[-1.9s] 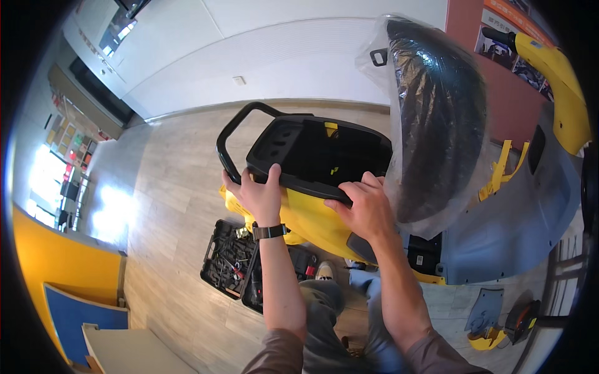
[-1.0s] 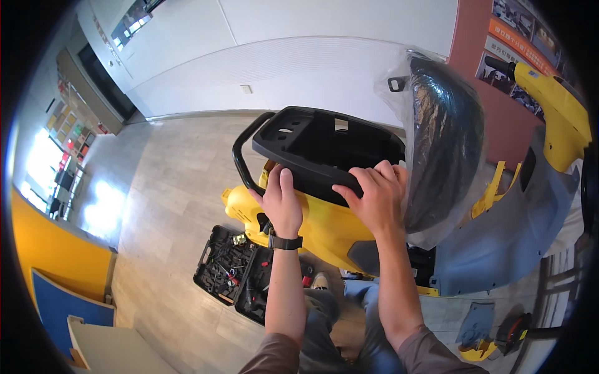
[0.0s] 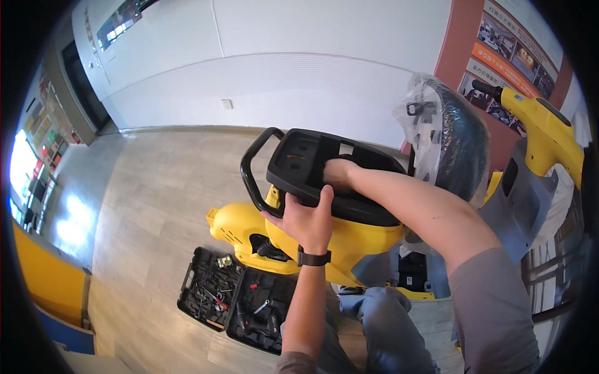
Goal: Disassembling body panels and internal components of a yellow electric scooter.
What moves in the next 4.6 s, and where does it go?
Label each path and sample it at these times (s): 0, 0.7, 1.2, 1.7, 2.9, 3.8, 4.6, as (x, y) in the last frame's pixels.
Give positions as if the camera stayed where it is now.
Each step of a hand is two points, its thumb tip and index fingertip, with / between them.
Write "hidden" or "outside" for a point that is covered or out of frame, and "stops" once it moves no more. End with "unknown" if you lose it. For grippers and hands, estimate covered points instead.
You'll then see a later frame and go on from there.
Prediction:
small black wired electrical connector: hidden hidden (348, 134) (343, 134) (348, 143) (345, 150) (344, 150)
right hand: (338, 187)/(335, 183) (334, 177)/(334, 168) (342, 143)/(349, 139) (341, 145)/(351, 143) (340, 150)/(349, 142) (347, 156)/(347, 150) (347, 155)/(349, 145)

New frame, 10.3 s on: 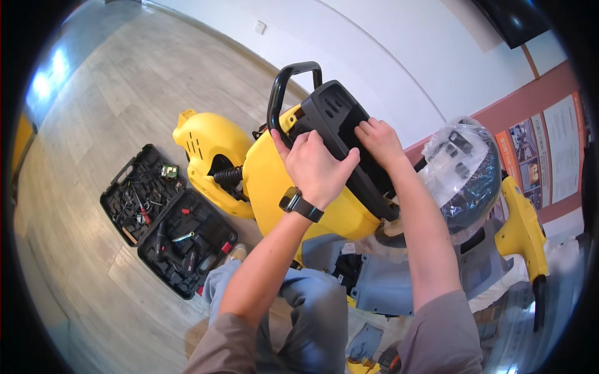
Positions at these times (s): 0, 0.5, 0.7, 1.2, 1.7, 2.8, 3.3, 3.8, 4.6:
right hand: (364, 137)/(363, 135) (358, 141)/(369, 136) (361, 145)/(373, 131) (361, 136)/(367, 131) (362, 132)/(366, 128) (361, 130)/(372, 119) (361, 130)/(370, 121) (361, 131)/(371, 121) (359, 134)/(363, 120)

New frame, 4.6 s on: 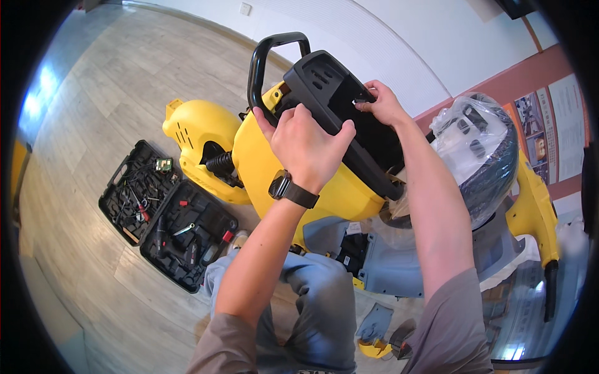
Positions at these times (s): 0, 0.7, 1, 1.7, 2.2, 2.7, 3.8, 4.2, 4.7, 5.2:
black plastic storage bin: (346, 122) (345, 122) (358, 121) (461, 110) (498, 129) (509, 148) (493, 129) (515, 132) hidden hidden
left hand: (347, 123)/(315, 122) (346, 125)/(315, 124) (345, 126)/(314, 121) (408, 70)/(383, 51) (363, 53)/(333, 40) (369, 24)/(339, 17) outside outside unknown
right hand: (356, 106)/(359, 91) (361, 109)/(362, 94) (357, 113)/(361, 96) (407, 72)/(403, 55) (393, 54)/(396, 49) (407, 67)/(411, 52) (440, 76)/(437, 75) (467, 66)/(461, 65) (552, 93)/(523, 74) (533, 329)/(522, 296)

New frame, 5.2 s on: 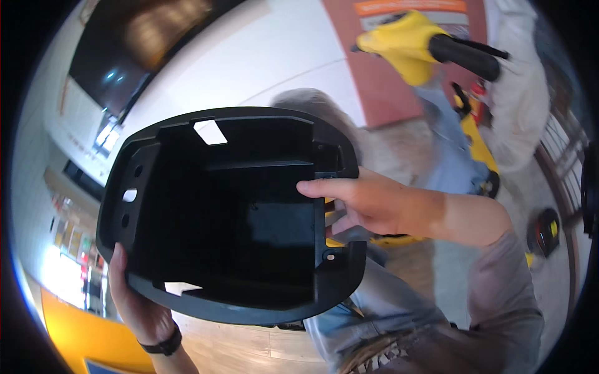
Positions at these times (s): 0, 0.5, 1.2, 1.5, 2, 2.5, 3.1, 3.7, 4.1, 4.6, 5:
black plastic storage bin: (232, 217) (523, 293) (507, 286) (493, 302) (518, 326) (535, 311) (538, 303) stops
left hand: (117, 248)/(129, 233) (387, 300)/(377, 248) (486, 266)/(488, 257) (486, 276)/(481, 269) (431, 280)/(423, 289) (405, 285)/(398, 294) (360, 318)/(343, 320) (356, 361)/(341, 365) (389, 311)/(374, 310) (387, 304)/(373, 301) (390, 301)/(376, 298)
right hand: (304, 187)/(297, 181) (512, 264)/(507, 247) (499, 317)/(510, 295) (484, 321)/(489, 315) (510, 344)/(505, 348) (532, 300)/(532, 297) (435, 290)/(448, 288) (418, 299)/(430, 292) (431, 314)/(443, 311) (447, 314)/(455, 307) (447, 322)/(452, 312)

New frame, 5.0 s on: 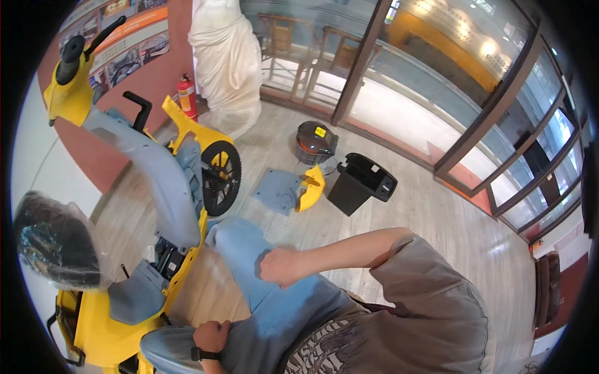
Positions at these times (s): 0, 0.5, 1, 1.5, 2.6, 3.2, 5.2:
left hand: (228, 322)/(219, 331) (233, 327)/(229, 336) (140, 309)/(143, 318) (114, 326)/(119, 334) (95, 306)/(86, 307) (98, 305)/(86, 307) (107, 294)/(93, 278)
right hand: (286, 284)/(280, 274) (289, 296)/(287, 293) (148, 303)/(156, 295) (131, 333)/(135, 328) (163, 336)/(161, 334) (173, 345)/(173, 344) (174, 282)/(173, 274)

